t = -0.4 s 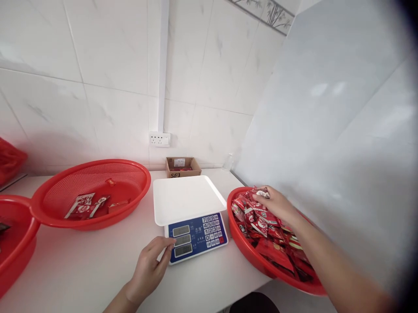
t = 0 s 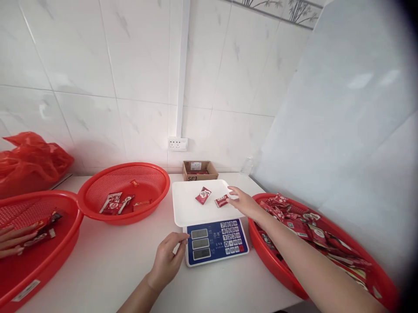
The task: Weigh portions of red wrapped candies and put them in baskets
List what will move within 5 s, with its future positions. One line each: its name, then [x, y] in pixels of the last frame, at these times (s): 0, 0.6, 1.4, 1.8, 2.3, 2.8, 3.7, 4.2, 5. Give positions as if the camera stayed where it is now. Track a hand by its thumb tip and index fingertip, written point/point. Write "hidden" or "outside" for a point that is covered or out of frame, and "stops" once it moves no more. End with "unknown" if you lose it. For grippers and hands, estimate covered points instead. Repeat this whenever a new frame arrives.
red and white wrapped candy: hidden [290, 230] [209, 201] stops
left hand: [184, 240]/[190, 239] [191, 247]/[197, 244] [190, 248]/[197, 245] [192, 246]/[197, 244] [193, 247]/[197, 244] [192, 247]/[197, 244] [192, 248]/[198, 247] [187, 244]/[195, 243] [193, 247]/[197, 245]
right hand: [226, 199]/[227, 188] [293, 237]/[284, 214] [281, 250]/[267, 228] [306, 238]/[290, 222] [303, 221]/[296, 208] [287, 229]/[282, 228] unknown

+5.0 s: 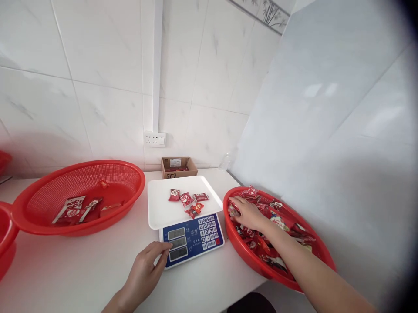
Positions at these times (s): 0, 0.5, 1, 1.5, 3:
right hand: [235, 215]/[230, 200] [247, 214]/[245, 210] [239, 191]/[239, 182] [192, 193]/[196, 183] [167, 189]/[172, 193]

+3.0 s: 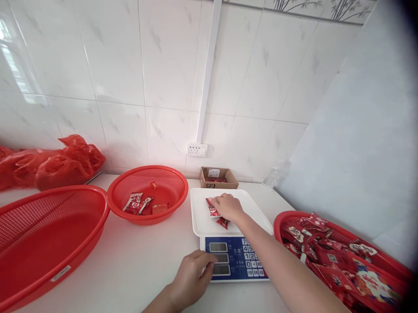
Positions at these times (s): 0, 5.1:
left hand: [210, 264]/[219, 264] [249, 228]/[238, 204]
right hand: [210, 197]/[214, 202] [251, 283]/[246, 281]

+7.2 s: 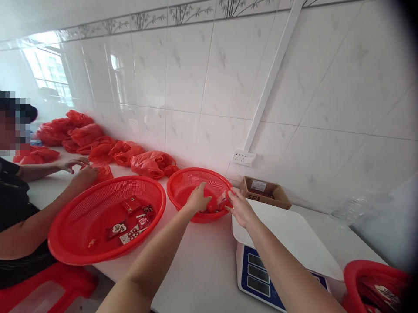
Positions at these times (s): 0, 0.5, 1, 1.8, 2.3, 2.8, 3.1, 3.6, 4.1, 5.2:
handful of red wrapped candies: [214, 205] [204, 208] stops
long pink candy packet: [223, 198] [208, 188] stops
large flat red packet: hidden hidden outside outside [277, 222] stops
pair of small red candies: hidden hidden hidden hidden hidden hidden outside [374, 241] [303, 225] [303, 225]
left hand: [210, 197]/[206, 183] [223, 221]/[225, 215] [237, 242]/[237, 238] [236, 242]/[238, 240] [233, 240]/[235, 238] [238, 245]/[238, 242] [236, 242]/[236, 240] [235, 241]/[237, 240] [232, 239]/[235, 239] [232, 242]/[238, 243]
right hand: [229, 190]/[228, 187] [365, 257]/[361, 238] outside outside [351, 252]/[349, 243] unknown

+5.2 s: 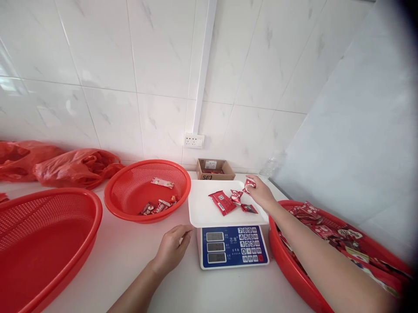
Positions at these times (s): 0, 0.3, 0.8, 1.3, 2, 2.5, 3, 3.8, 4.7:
red candy with white lettering: [250, 184] [241, 201] [230, 209] stops
red candy with white pattern: hidden hidden hidden hidden hidden hidden hidden [323, 243] [292, 245]
right hand: [249, 186]/[245, 177] [240, 195]/[235, 194] [222, 203]/[224, 194] [252, 197]/[251, 188] [309, 245]/[307, 248] [312, 251]/[302, 235] [327, 236]/[312, 232] [319, 247]/[310, 230] [297, 251]/[290, 249]

